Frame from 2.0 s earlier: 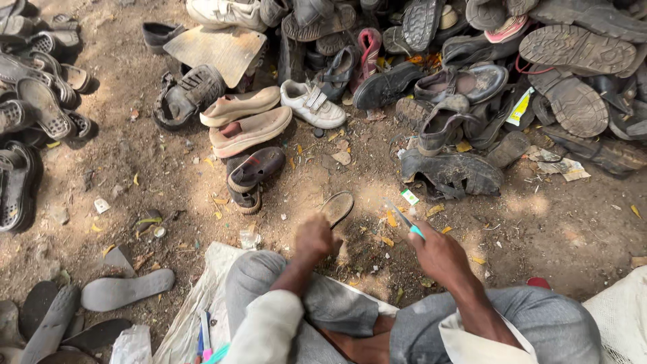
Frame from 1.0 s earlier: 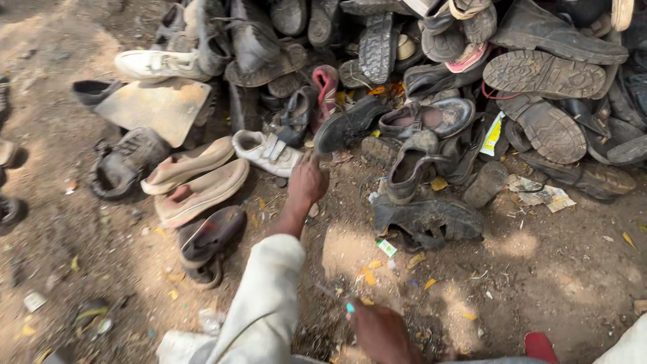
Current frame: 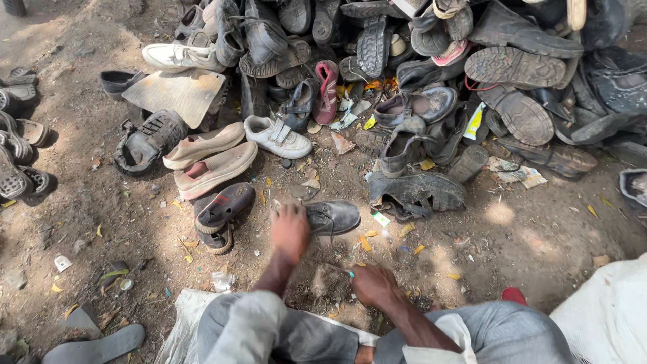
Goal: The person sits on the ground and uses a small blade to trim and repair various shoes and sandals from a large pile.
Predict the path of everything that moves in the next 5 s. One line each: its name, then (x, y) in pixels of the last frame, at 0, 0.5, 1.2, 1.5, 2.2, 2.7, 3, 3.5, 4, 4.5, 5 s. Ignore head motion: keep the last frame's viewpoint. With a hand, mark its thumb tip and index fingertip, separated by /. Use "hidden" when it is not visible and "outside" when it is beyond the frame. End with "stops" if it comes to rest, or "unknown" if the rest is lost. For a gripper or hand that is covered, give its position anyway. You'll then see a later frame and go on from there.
knife with teal handle: (342, 271) (343, 265) (325, 251) (312, 243) (324, 247) (327, 253) (318, 245) (327, 258) (326, 271) (318, 287) (325, 281)
black lace-up shoe: (323, 218) (318, 218) (324, 221) (327, 222) (330, 222) (337, 222) (329, 222) (331, 220) (331, 226) (329, 230) (317, 226)
left hand: (310, 223)/(301, 211) (295, 232)/(293, 223) (304, 246)/(304, 246) (308, 248)/(307, 247) (310, 246)/(308, 247) (310, 245)/(309, 246) (312, 250)/(308, 249) (314, 246)/(308, 245) (318, 239)/(309, 245) (314, 240)/(312, 243) (322, 266)/(321, 264)
right hand: (360, 282)/(360, 282) (366, 279)/(359, 273) (343, 263)/(343, 261) (328, 260)/(330, 245) (341, 269)/(340, 260) (343, 271)/(344, 271) (331, 263)/(331, 260) (333, 273)/(336, 273) (323, 277)/(321, 288) (311, 289)/(312, 302) (332, 278)/(330, 289)

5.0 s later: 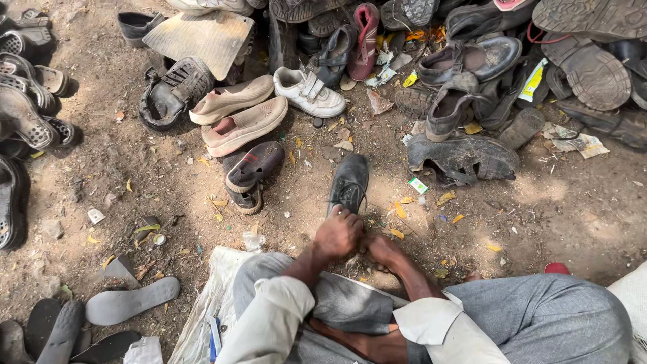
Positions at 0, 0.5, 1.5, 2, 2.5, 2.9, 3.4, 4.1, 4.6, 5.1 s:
knife with teal handle: (357, 244) (363, 240) (353, 267) (358, 236) (365, 228) (365, 234) (366, 233) (355, 238) (361, 218) (358, 217)
black lace-up shoe: (348, 189) (349, 185) (345, 189) (346, 179) (320, 194) (321, 189) (317, 194) (313, 194) (304, 210) (304, 209)
left hand: (356, 229)/(354, 227) (365, 218)/(358, 220) (367, 213)/(364, 220) (345, 223)/(351, 211) (358, 224)/(354, 220) (360, 221)/(359, 214) (361, 210)/(353, 210) (360, 207)/(353, 208) (349, 206)/(346, 195) (346, 195)/(342, 194)
right hand: (364, 241)/(362, 252) (379, 246)/(366, 245) (348, 271)/(353, 268) (361, 242)/(363, 258) (365, 234)/(365, 249) (364, 242)/(364, 257) (363, 241)/(365, 246) (351, 245)/(352, 248) (361, 226)/(364, 241) (358, 228)/(360, 240)

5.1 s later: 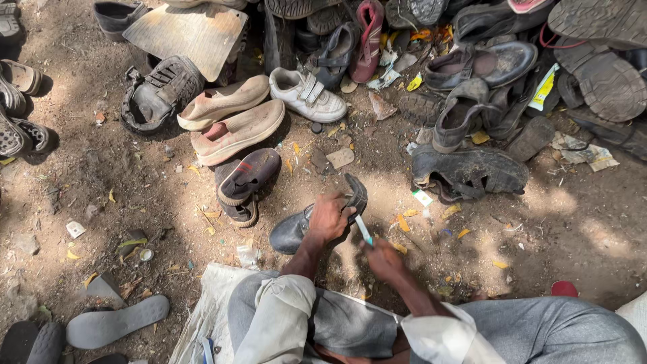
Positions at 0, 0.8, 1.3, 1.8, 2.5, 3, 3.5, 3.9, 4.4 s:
knife with teal handle: (364, 231) (358, 239) (357, 244) (353, 251) (370, 225) (372, 256) (367, 265) (359, 253) (359, 204)
black lace-up shoe: (308, 223) (325, 227) (327, 228) (329, 222) (342, 200) (347, 203) (346, 205) (337, 200) (342, 204)
left hand: (353, 209)/(348, 207) (357, 202)/(348, 198) (350, 195)/(344, 194) (340, 187)/(336, 187) (358, 200)/(340, 185) (357, 202)/(344, 186) (354, 199)/(340, 183) (343, 193)/(326, 181) (343, 200)/(337, 190)
right hand: (364, 242)/(365, 253) (353, 241)/(356, 242) (354, 252)/(357, 267) (356, 267)/(361, 275) (370, 229)/(374, 237) (374, 266)/(377, 275) (363, 277)/(364, 290) (353, 263)/(355, 271) (364, 225)/(365, 211)

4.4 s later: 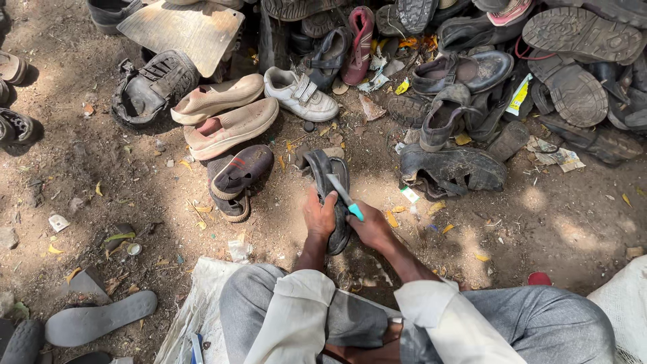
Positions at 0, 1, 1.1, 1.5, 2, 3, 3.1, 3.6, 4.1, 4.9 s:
knife with teal handle: (346, 198) (348, 214) (347, 211) (413, 141) (368, 244) (353, 260) (351, 262) (354, 233) (358, 233) (352, 230)
black lace-up shoe: (330, 197) (337, 200) (335, 199) (339, 195) (333, 204) (328, 201) (329, 198) (306, 227) (304, 222) (295, 234)
left hand: (332, 193)/(325, 183) (332, 200)/(334, 187) (333, 200)/(334, 186) (343, 200)/(334, 180) (354, 200)/(333, 188) (340, 187)/(330, 188) (338, 186)/(327, 188) (314, 228)/(296, 243) (343, 231)/(336, 204) (341, 211)/(336, 204)
right hand: (350, 218)/(351, 205) (344, 239)/(344, 237) (348, 236)/(354, 237) (400, 160)/(404, 154) (370, 255)/(374, 260) (346, 289)/(340, 292) (346, 271)/(344, 281) (350, 235)/(355, 245) (354, 237)/(361, 245) (356, 234)/(365, 249)

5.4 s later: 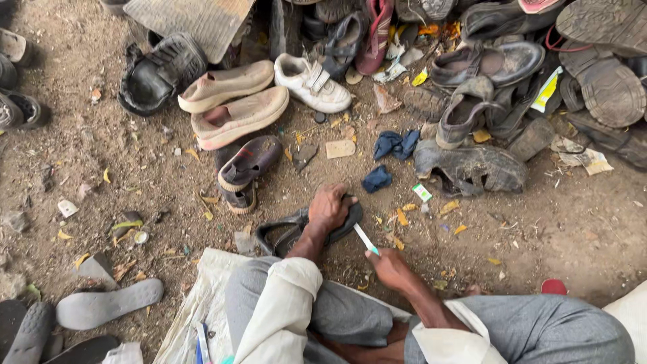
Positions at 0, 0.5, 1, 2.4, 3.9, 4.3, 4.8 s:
knife with teal handle: (367, 240) (341, 277) (382, 231) (355, 249) (346, 283) (340, 259) (371, 205)
black lace-up shoe: (308, 224) (311, 222) (310, 220) (310, 219) (315, 212) (279, 190) (286, 221)
left hand: (356, 196)/(348, 191) (356, 190)/(350, 187) (342, 175)/(334, 180) (343, 172)/(336, 177) (327, 163)/(323, 170) (256, 155)/(261, 161) (319, 188)/(318, 179)
right hand: (368, 248)/(374, 261) (346, 283)/(355, 293) (400, 248)/(399, 255) (357, 253)/(366, 264) (345, 286)/(351, 289) (351, 274)/(356, 278) (389, 219)/(383, 210)

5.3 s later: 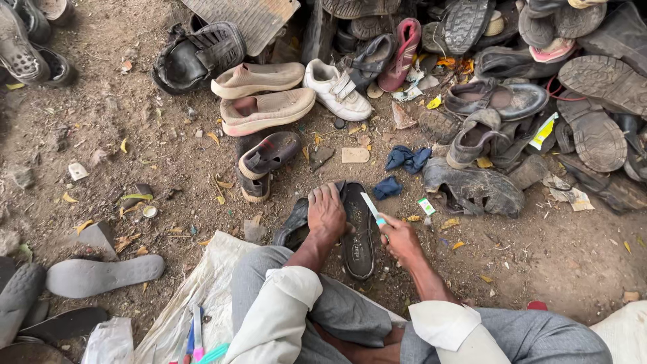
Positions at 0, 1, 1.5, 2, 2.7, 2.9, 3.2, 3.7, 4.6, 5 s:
knife with teal handle: (374, 210) (382, 227) (376, 222) (361, 225) (357, 224) (356, 226) (405, 229) (422, 227) (417, 227) (418, 233)
black lace-up shoe: (302, 217) (303, 218) (301, 219) (298, 216) outside hidden hidden hidden hidden hidden
blue cloth scrap: (386, 187) (386, 187) (386, 187) (386, 187) (386, 187) (386, 187) (386, 187) (416, 160) hidden hidden
crumpled dark blue cloth: (407, 159) (407, 159) (407, 159) (407, 159) (407, 159) (407, 159) (407, 159) (420, 148) hidden hidden
left hand: (353, 233)/(327, 184) (354, 230)/(329, 181) (365, 220)/(327, 180) (345, 208)/(339, 205) (61, 231)/(52, 223) (133, 245)/(119, 239) (297, 219)/(288, 203) (410, 173)/(415, 169) (235, 241)/(215, 229) (361, 235)/(341, 219)
right hand: (383, 228)/(381, 215) (391, 237)/(387, 225) (388, 232)/(380, 220) (378, 243)/(371, 229) (371, 241)/(368, 228) (370, 243)/(367, 227) (418, 250)/(417, 232) (434, 244)/(433, 235) (428, 247)/(426, 232) (428, 248)/(424, 235)

